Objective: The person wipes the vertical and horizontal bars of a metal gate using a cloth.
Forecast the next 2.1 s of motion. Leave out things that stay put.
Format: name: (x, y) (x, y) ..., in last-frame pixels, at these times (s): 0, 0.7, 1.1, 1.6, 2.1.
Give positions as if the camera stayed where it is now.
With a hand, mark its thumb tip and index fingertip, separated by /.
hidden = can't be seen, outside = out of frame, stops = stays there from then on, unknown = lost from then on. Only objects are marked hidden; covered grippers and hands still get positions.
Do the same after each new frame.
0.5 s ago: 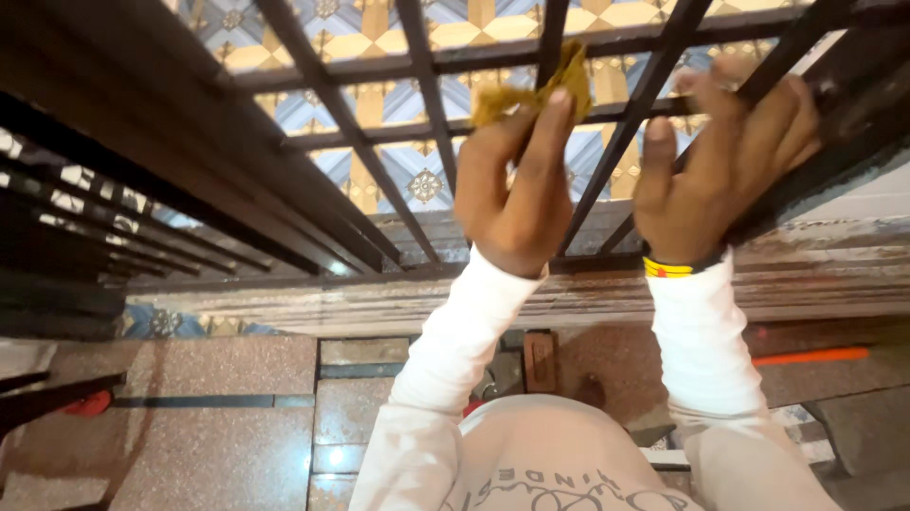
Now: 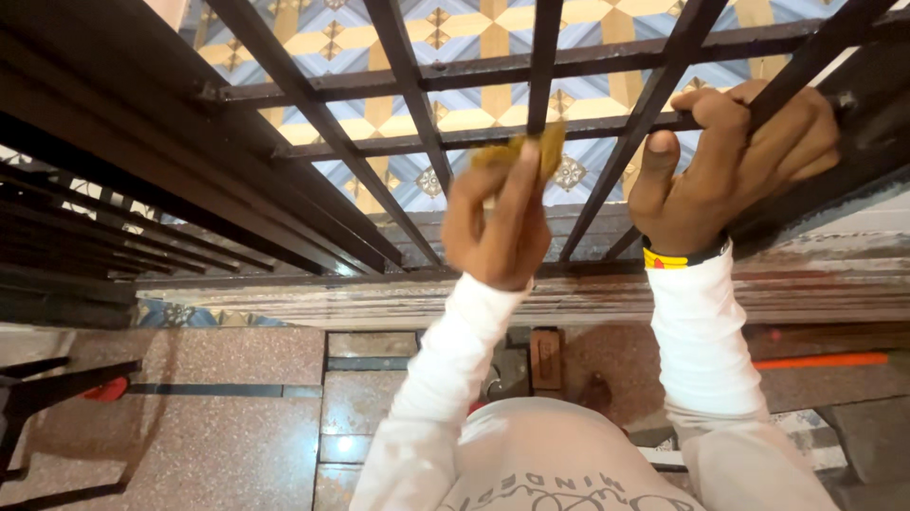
yellow cloth: (523, 150) (521, 201) (566, 59) (527, 224) (561, 90)
left hand: (537, 157)/(535, 139) (532, 207)/(529, 204) (559, 77)/(560, 62) (530, 228)/(530, 225) (549, 126)/(566, 104)
right hand: (666, 130)/(693, 107) (666, 130)/(691, 101) (663, 127)/(696, 96) (652, 128)/(697, 88) (647, 131)/(700, 85)

